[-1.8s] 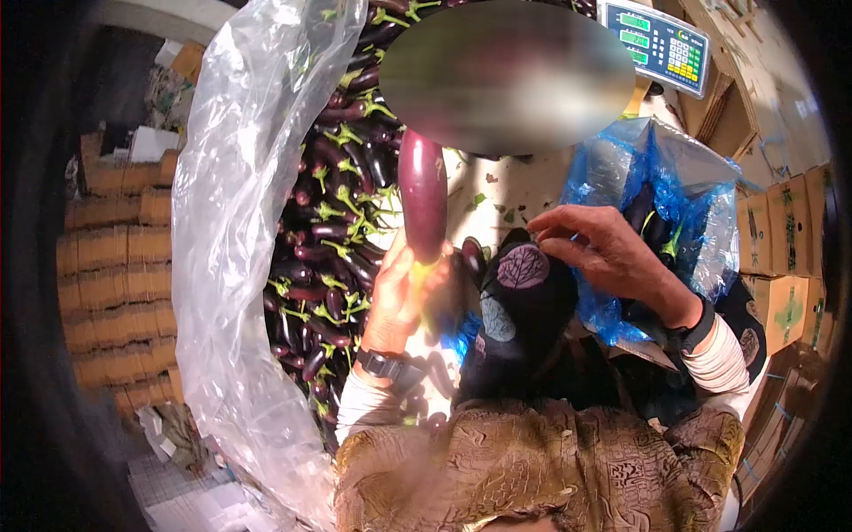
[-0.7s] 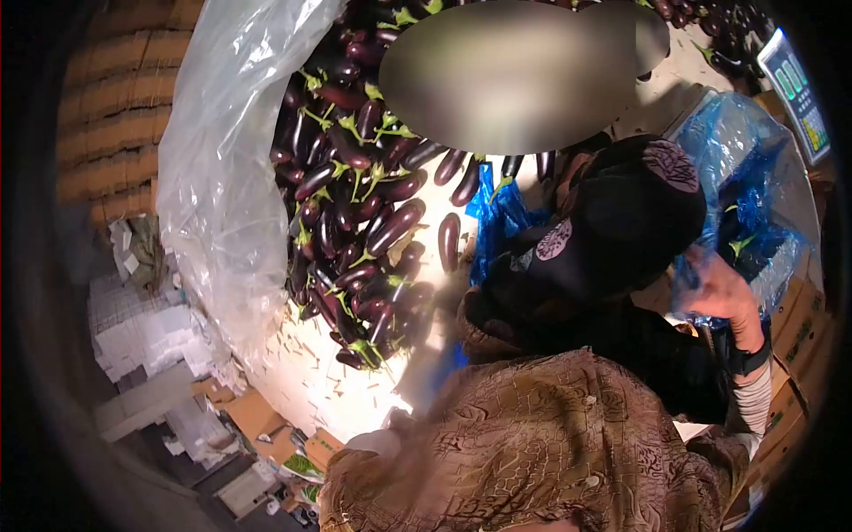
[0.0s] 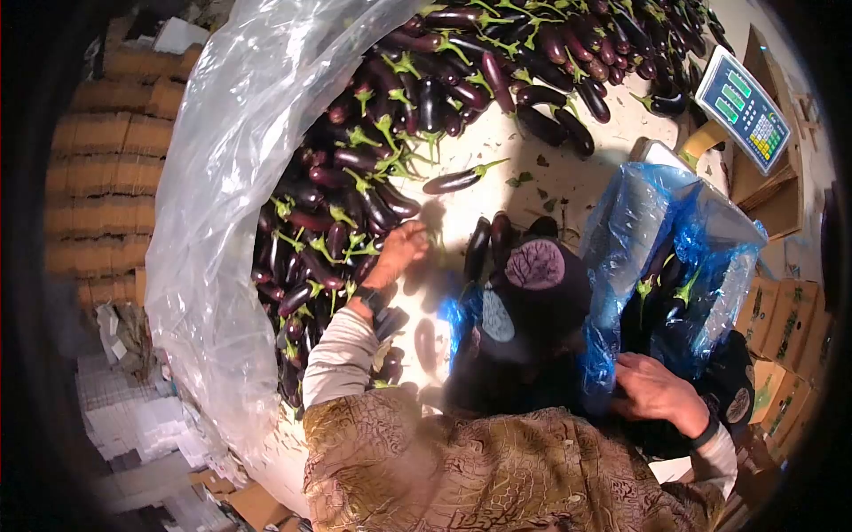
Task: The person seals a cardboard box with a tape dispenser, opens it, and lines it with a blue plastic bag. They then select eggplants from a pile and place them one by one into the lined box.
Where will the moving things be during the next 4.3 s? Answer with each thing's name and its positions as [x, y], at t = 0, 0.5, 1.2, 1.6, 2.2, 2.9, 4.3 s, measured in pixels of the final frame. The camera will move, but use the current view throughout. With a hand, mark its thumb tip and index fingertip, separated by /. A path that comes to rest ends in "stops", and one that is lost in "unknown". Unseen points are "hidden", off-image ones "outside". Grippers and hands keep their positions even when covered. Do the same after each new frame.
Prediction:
large black eggplant: [431, 106] [432, 102] [484, 134] [660, 121] [684, 250] [667, 242] [661, 244]
left hand: [425, 235]/[424, 227] [436, 137]/[416, 139] [469, 186]/[484, 186] [610, 189]/[630, 212] [571, 221]/[572, 220] [523, 235]/[526, 233] [560, 119]/[545, 81]
right hand: [613, 407]/[602, 371] [651, 429]/[657, 380] [624, 235]/[616, 232] [660, 161]/[637, 133] [682, 247]/[676, 246] [639, 286]/[662, 245] [673, 273]/[661, 257]

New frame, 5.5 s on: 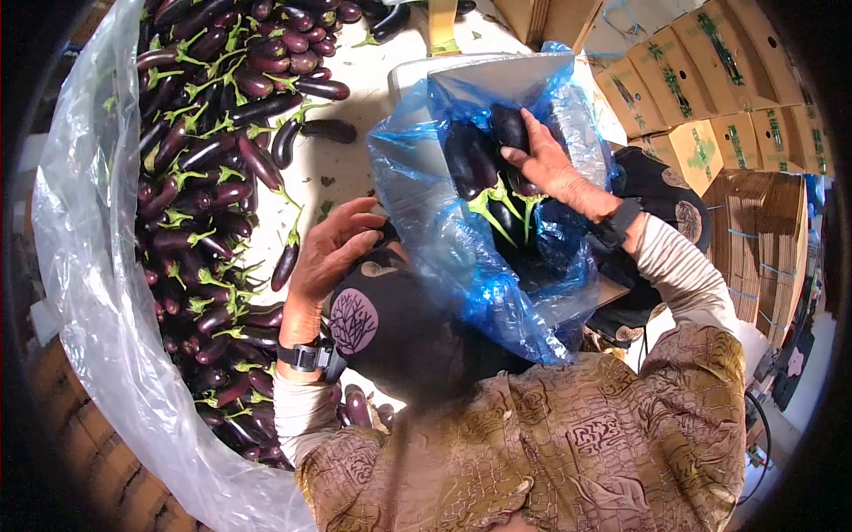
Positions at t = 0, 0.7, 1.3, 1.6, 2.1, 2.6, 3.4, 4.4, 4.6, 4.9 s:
blue plastic liner bag: [493, 206] [493, 206] [512, 207] [529, 218] [526, 223] [526, 220] [460, 208] stops
left hand: [371, 235]/[372, 202] [356, 245]/[353, 226] [426, 365]/[442, 309] [497, 349]/[534, 303] [476, 369]/[487, 359] [483, 410]/[499, 387] [355, 328]/[353, 319] [408, 354]/[405, 347] [405, 358]/[402, 351] [385, 355]/[383, 348]
right hand: [505, 154]/[523, 117] [541, 230]/[523, 202] [616, 288]/[607, 283] [647, 296]/[641, 285] [645, 309]/[642, 305] [653, 300]/[648, 279] [501, 211]/[505, 219] [505, 208]/[503, 217] [483, 222]/[481, 230] [502, 190]/[509, 206]

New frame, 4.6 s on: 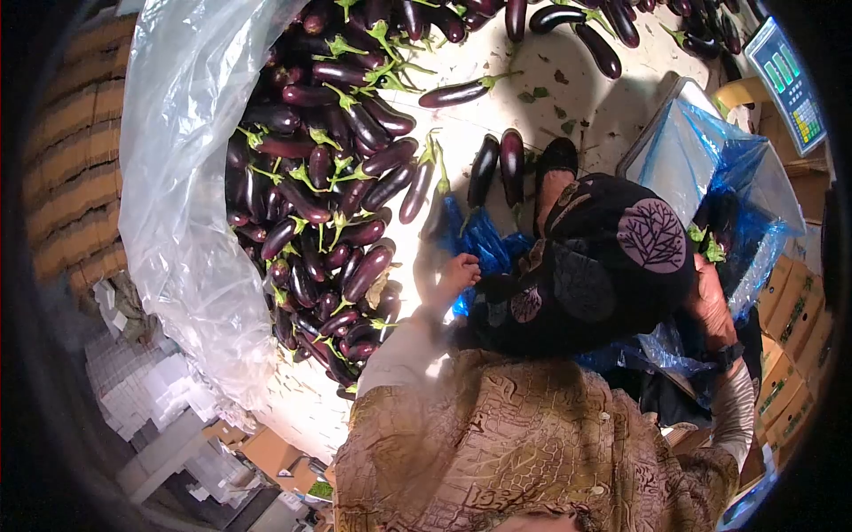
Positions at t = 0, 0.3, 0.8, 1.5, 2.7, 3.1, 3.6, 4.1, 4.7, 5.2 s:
blue plastic liner bag: [712, 226] [712, 226] [712, 226] [712, 226] [711, 261] [717, 269] [719, 260] [715, 257] [712, 255] [728, 261]
large black eggplant: hidden hidden [710, 226] [676, 301] stops
plump dark purple eggplant: [720, 215] [720, 215] [739, 224] [702, 260] [702, 260] [702, 260] [702, 260] [702, 260] hidden hidden
long purple eggplant: hidden hidden [723, 225] [689, 283] stops
stubby long-stemmed eggplant: [366, 128] [366, 128] [366, 128] [392, 111] [720, 117] [787, 245] [750, 235] [739, 214] [713, 187] [719, 199]
left hand: [478, 268]/[478, 259] [463, 248]/[465, 241] [391, 170]/[388, 170] [392, 124]/[398, 117] [759, 137]/[715, 69] [773, 272]/[801, 240] [738, 244]/[757, 236] [725, 225]/[749, 212] [707, 195]/[713, 190] [717, 204]/[718, 200]
right hand: [684, 248]/[671, 250] [700, 241]/[690, 255] [730, 279]/[721, 288] [704, 354]/[709, 331] [715, 353]/[720, 350] [711, 358]/[715, 351] [709, 353]/[713, 350] [707, 352]/[713, 346] [709, 352]/[713, 345] [727, 344]/[738, 342]

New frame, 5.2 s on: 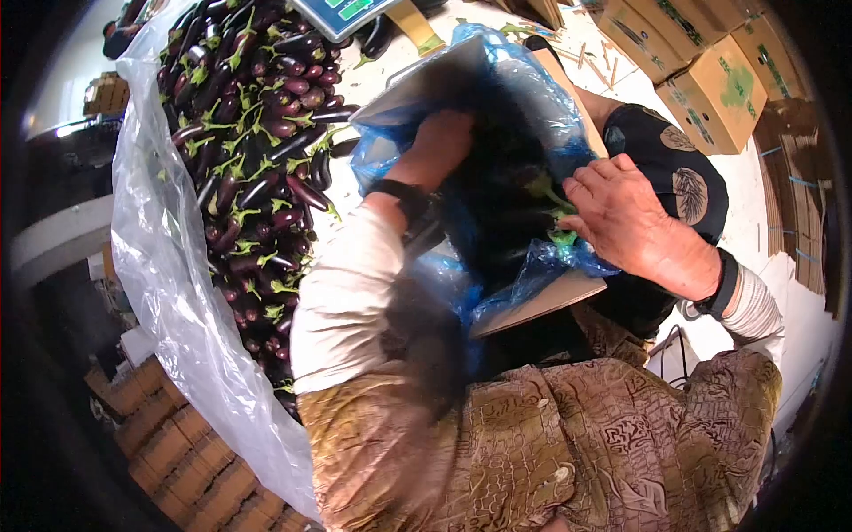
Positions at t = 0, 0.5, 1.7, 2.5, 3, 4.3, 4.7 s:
large black eggplant: [513, 233] [513, 233] [513, 233] [513, 233] hidden [487, 181] [481, 153]
plump dark purple eggplant: hidden [474, 175] [457, 185] [447, 189] [446, 196] [455, 192] [443, 200]
long purple eggplant: [511, 216] [511, 216] [511, 216] [488, 160] [466, 166] [460, 156] [444, 153]
stubby long-stemmed eggplant: [466, 126] [450, 134] [450, 134] hidden hidden hidden hidden
left hand: [468, 133]/[470, 126] [422, 173]/[421, 143] [434, 172]/[449, 154] [431, 166]/[445, 149] [450, 166]/[476, 141] [459, 184]/[478, 143] [468, 177]/[481, 177]
right hand: [566, 220]/[580, 198] [496, 195]/[507, 170] [466, 200]/[475, 176] [485, 162]/[502, 154] [472, 153]/[463, 154] [516, 201]/[537, 206] [490, 183]/[520, 169]

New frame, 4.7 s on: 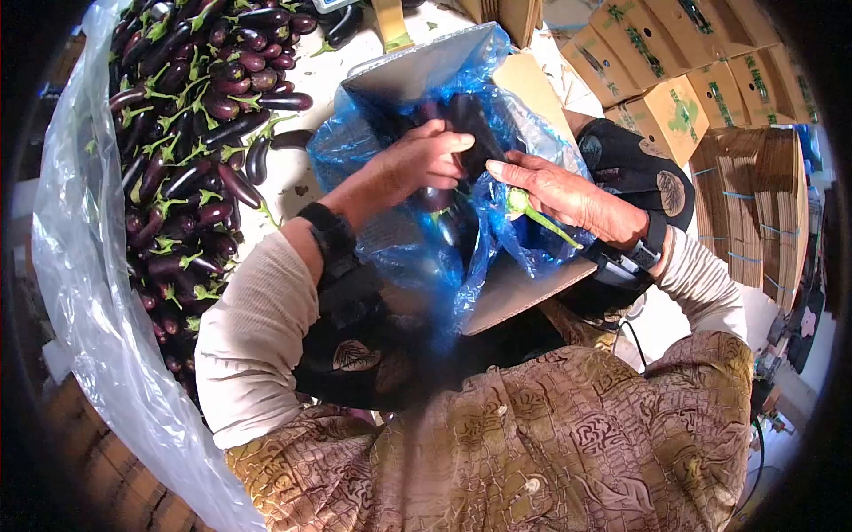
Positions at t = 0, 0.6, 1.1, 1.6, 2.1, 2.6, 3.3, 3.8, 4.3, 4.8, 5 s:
cardboard box: [459, 186] [459, 186] [459, 186] [459, 186] [459, 186] [460, 189] [454, 143] stops
blue plastic liner bag: [453, 184] [460, 196] [461, 192] [469, 189] [476, 183] [452, 190] [441, 152] stops
large black eggplant: [479, 140] [477, 165] [474, 168] [486, 129] [470, 113] [470, 113] [470, 113] [470, 113] [468, 99] stops
plump dark purple eggplant: [430, 186] [438, 196] [440, 191] [435, 180] [433, 176] [433, 176] [433, 176] [403, 122] [409, 124] stops
long purple eggplant: [439, 136] hidden hidden [462, 155] [433, 111] [433, 111] [433, 111] [433, 111] [433, 111] [437, 105] [440, 110]
left hand: [457, 165]/[470, 167] [483, 146]/[455, 134] [491, 150]/[441, 107] [484, 135]/[451, 83] [451, 134]/[463, 99] [372, 174]/[371, 167] [306, 104]/[283, 86] [409, 156]/[417, 141] [409, 143]/[419, 133] [407, 143]/[416, 134] [413, 144]/[424, 129]
right hand: [491, 169]/[502, 164] [574, 259]/[563, 250] [504, 145]/[488, 108] [586, 113]/[587, 126] [599, 131]/[597, 100] [524, 120]/[524, 102] [582, 52]/[589, 38] [484, 195]/[488, 183] [485, 172]/[479, 163] [477, 168]/[477, 162] [469, 176]/[468, 170]

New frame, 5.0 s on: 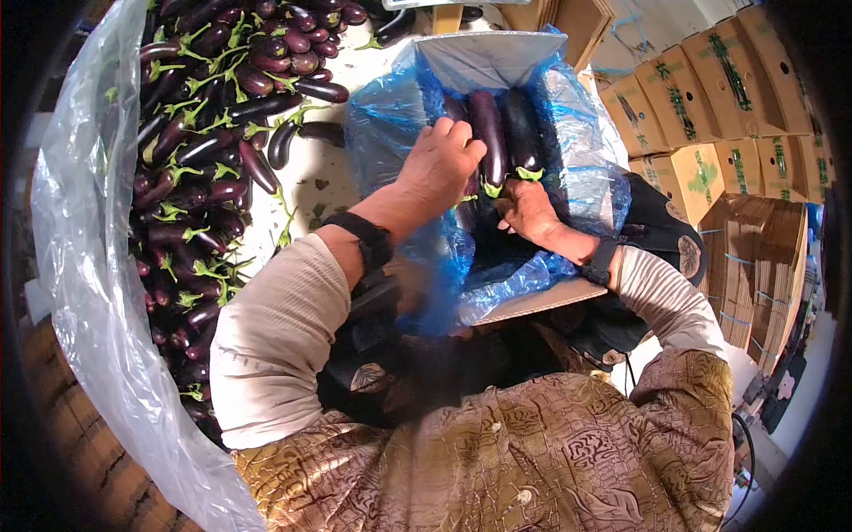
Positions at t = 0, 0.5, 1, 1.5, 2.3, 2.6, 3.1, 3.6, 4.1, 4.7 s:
blue plastic liner bag: [490, 180] [490, 180] [462, 181] [458, 176] [444, 163] [447, 165] [444, 169] [457, 182] stops
slender dark eggplant: hidden hidden hidden hidden [143, 234] [154, 253] [176, 251] stops
glossy purple eggplant: hidden hidden hidden hidden hidden [202, 239] [200, 240] [281, 208] [487, 187] [499, 201]
left hand: [461, 168]/[475, 155] [455, 200]/[462, 178] [309, 282]/[310, 277] [235, 227]/[234, 223] [185, 227]/[197, 223] [265, 260]/[277, 254] [187, 250]/[196, 248] [263, 292]/[278, 293] [185, 237]/[164, 233] [203, 235]/[188, 237]
right hand: [502, 206]/[502, 201] [505, 255]/[517, 242] [563, 325]/[541, 314] [549, 320]/[538, 317] [470, 336]/[465, 292] [466, 338]/[455, 296] [452, 323]/[444, 279] [301, 231]/[271, 195] [461, 132]/[469, 118] [474, 180]/[500, 164]

